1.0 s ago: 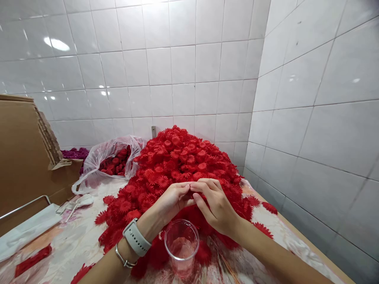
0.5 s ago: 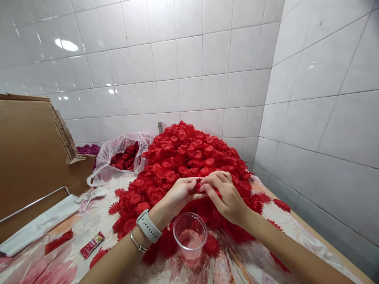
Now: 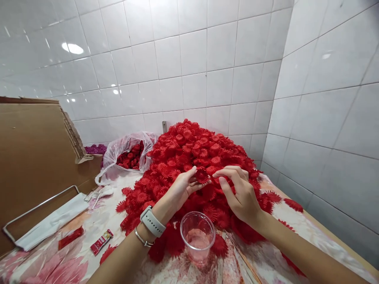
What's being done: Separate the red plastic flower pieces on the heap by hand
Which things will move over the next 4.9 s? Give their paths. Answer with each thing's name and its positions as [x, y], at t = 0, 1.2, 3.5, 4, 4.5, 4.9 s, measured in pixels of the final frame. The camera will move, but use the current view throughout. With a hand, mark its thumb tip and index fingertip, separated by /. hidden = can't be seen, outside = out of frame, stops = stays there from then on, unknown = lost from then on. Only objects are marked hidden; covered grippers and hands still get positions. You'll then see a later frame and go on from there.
red plastic flower piece: hidden hidden [221, 172] [222, 171] [216, 171] [209, 178]
left hand: [198, 168]/[203, 173] [203, 181]/[202, 178] unknown
right hand: [221, 180]/[215, 178] [215, 182]/[211, 182] [225, 174]/[224, 169] [225, 174]/[224, 169] [223, 175]/[223, 170] [213, 183]/[213, 173]

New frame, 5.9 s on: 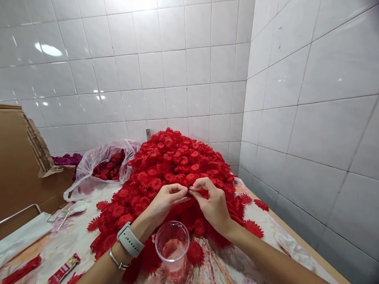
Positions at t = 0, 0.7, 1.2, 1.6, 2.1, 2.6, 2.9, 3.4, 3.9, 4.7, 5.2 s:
red plastic flower piece: hidden hidden hidden [175, 181] [186, 186] [184, 188] [189, 183] [190, 188] [189, 189] [192, 186] hidden
left hand: [190, 190]/[189, 194] [190, 192]/[192, 188] [185, 192]/[189, 188] [170, 181]/[172, 178] [187, 189]/[185, 194] [184, 198]/[190, 179] [189, 192]/[191, 178] [193, 196]/[195, 180] [193, 193]/[195, 186] [186, 190]/[193, 183] [161, 173]/[162, 167]
right hand: [193, 189]/[195, 190] [194, 188]/[199, 186] [196, 189]/[196, 190] [194, 184]/[197, 182] [189, 187]/[191, 181] [198, 184]/[197, 177] [196, 187]/[193, 183] [192, 192]/[194, 188] [192, 188]/[195, 188] [199, 187]/[199, 188] [200, 189]/[196, 194]

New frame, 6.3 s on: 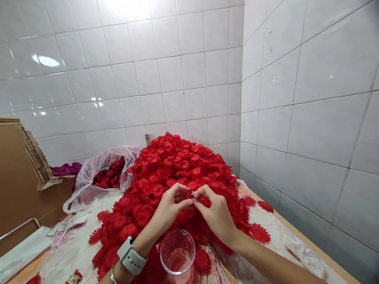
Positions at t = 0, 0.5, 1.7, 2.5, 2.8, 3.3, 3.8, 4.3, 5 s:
red plastic flower piece: hidden hidden hidden hidden hidden [186, 191] [192, 198] [191, 198] [190, 192]
left hand: [196, 201]/[190, 195] [195, 197]/[190, 195] [198, 200]/[195, 191] [190, 197]/[193, 193] [181, 194]/[187, 189] [188, 197]/[187, 186] [197, 207]/[195, 196] [192, 204]/[196, 198] [190, 198]/[192, 187]
right hand: [195, 199]/[195, 201] [195, 196]/[205, 196] [195, 198]/[195, 199] [196, 193]/[200, 193] [198, 196]/[198, 197] [198, 196]/[194, 195] [197, 201]/[197, 205] [193, 198]/[199, 197] [197, 196]/[194, 198]

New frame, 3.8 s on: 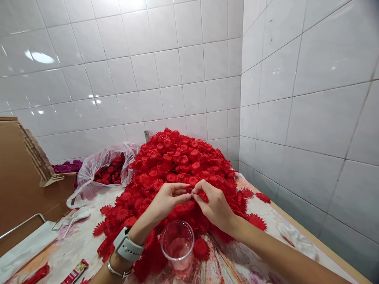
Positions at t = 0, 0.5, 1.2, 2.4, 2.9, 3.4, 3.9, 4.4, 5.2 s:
red plastic flower piece: hidden hidden hidden hidden [181, 183] [190, 189] [189, 187] [190, 186] hidden
left hand: [196, 198]/[194, 189] [191, 197]/[195, 190] [189, 191]/[191, 181] [182, 194]/[191, 187] [177, 188]/[183, 181] [192, 197]/[197, 190] [191, 195]/[193, 186] [185, 194]/[190, 195] [190, 193]/[192, 187]
right hand: [196, 193]/[196, 197] [192, 191]/[198, 190] [196, 189]/[193, 190] [193, 192]/[198, 187] [199, 189]/[192, 190] [196, 191]/[194, 195] [194, 191]/[192, 190] [196, 187]/[200, 185] [194, 192]/[190, 195]

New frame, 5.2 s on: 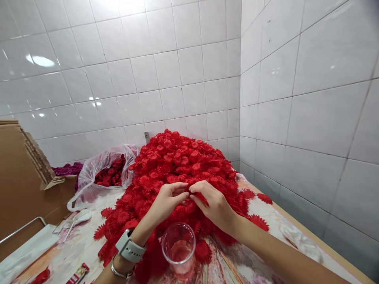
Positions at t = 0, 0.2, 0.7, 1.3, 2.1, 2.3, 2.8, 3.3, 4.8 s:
red plastic flower piece: hidden hidden hidden [178, 188] [191, 190] [192, 191] [190, 188] hidden hidden
red plastic flower piece: hidden hidden hidden hidden hidden hidden hidden [170, 180] [191, 190]
left hand: [191, 195]/[193, 189] [192, 197]/[194, 189] [194, 195]/[195, 191] [174, 191]/[180, 187] [191, 196]/[192, 190] [193, 197]/[192, 191] [183, 195]/[188, 191] [168, 184]/[173, 181] [191, 195]/[195, 190]
right hand: [195, 194]/[190, 197] [196, 193]/[192, 196] [195, 192]/[200, 190] [195, 199]/[197, 200] [197, 193]/[194, 197] [198, 192]/[196, 199] [198, 187]/[202, 188] [194, 201]/[192, 203] [197, 192]/[192, 191]

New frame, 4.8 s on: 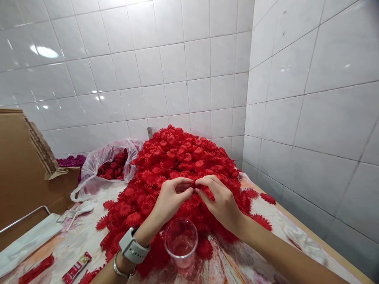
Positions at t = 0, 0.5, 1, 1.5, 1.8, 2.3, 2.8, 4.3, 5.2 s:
red plastic flower piece: hidden hidden [171, 177] [179, 179] [181, 180] [195, 183] stops
left hand: [194, 191]/[197, 186] [196, 190]/[196, 185] [167, 179]/[171, 175] [174, 180]/[179, 177] [177, 182]/[181, 178] [197, 187]/[196, 184] [198, 189]/[196, 186] [197, 187]/[196, 186] [195, 187]/[186, 190]
right hand: [200, 189]/[195, 188] [200, 183]/[210, 182] [199, 194]/[200, 188] [216, 164]/[198, 169] [219, 162]/[196, 170] [199, 188]/[199, 180] [200, 185]/[203, 182] [201, 183]/[206, 178] [204, 181]/[210, 179]

